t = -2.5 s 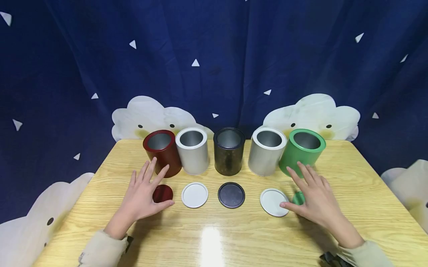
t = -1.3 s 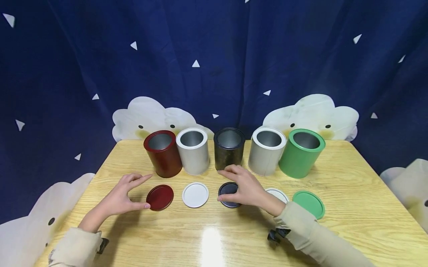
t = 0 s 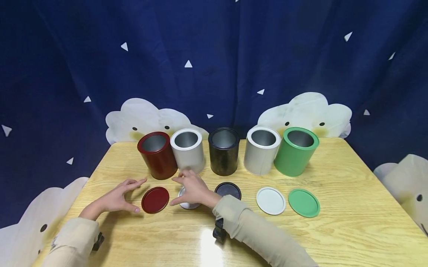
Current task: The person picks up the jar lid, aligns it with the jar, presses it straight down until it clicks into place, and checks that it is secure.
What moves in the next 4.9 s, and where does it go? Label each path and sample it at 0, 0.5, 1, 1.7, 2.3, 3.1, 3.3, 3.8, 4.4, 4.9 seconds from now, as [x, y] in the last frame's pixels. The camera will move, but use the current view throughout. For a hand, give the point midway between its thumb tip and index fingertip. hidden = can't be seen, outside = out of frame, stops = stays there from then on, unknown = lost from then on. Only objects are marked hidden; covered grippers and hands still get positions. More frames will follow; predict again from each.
dark red round lid: [155, 200] [155, 200] [155, 200] [155, 199] [155, 196] [154, 188] [152, 186] [150, 180] [145, 167] [145, 156]
left hand: [147, 194] [148, 199] [152, 201] [152, 200] [152, 198] [149, 191] [147, 188] [144, 183] [137, 170] [137, 159]
right hand: [173, 192] [170, 199] [169, 201] [166, 200] [165, 196] [165, 187] [163, 185] [162, 179] [157, 167] [159, 155]

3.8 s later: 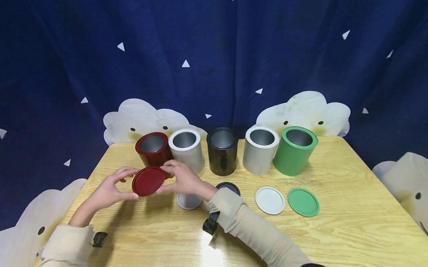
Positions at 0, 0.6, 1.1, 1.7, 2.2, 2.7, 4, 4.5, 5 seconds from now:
dark red round lid: [148, 181] [143, 169] [143, 157] [144, 144] [148, 139] [150, 138] [152, 143] stops
left hand: [143, 184] [135, 171] [135, 160] [135, 146] [141, 140] [144, 139] [146, 143] stops
right hand: [161, 180] [156, 168] [157, 156] [156, 144] [159, 138] [162, 137] [161, 141] stops

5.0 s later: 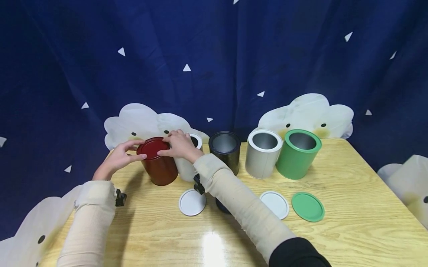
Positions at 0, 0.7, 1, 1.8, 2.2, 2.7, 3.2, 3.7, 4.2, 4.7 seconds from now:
left hand: [147, 149] [146, 148] [147, 151] [154, 161] [159, 170] [170, 181] [177, 191] [180, 197] [182, 199] [184, 202]
right hand: [162, 146] [166, 145] [169, 148] [178, 158] [188, 164] [197, 173] [203, 184] [205, 196] [205, 201] [204, 201]

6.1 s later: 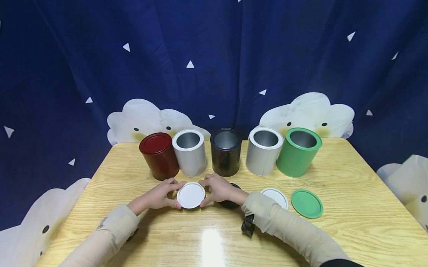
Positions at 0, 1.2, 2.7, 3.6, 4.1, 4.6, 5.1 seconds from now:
white round lid: [191, 195] [191, 190] [191, 177] [191, 161] [189, 152] [189, 147] [189, 145]
left hand: [186, 195] [186, 190] [185, 178] [182, 162] [182, 155] [181, 150] [182, 146]
right hand: [201, 194] [201, 189] [202, 177] [201, 161] [201, 153] [200, 147] [200, 145]

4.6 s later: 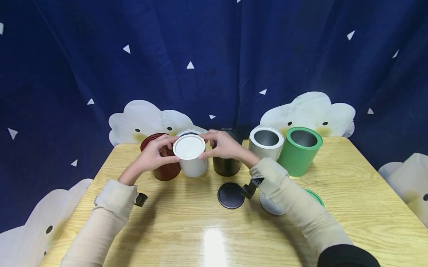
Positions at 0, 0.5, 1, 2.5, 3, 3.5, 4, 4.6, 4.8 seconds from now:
left hand: [182, 150] [183, 146] [183, 145] stops
right hand: [201, 147] [201, 145] [200, 142] stops

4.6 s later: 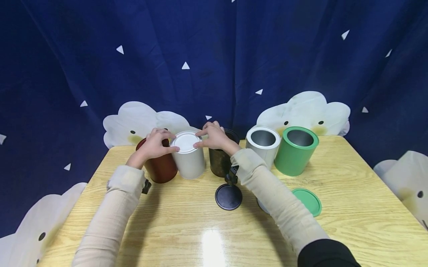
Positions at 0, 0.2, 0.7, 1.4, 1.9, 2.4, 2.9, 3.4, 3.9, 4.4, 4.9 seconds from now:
left hand: [179, 144] [179, 144] [180, 143] [180, 142] [181, 148] [188, 158] [197, 168] [207, 178] [214, 185] [219, 194] [221, 197]
right hand: [197, 140] [197, 140] [196, 140] [197, 139] [202, 144] [211, 152] [223, 160] [234, 171] [240, 181] [241, 192] [240, 197]

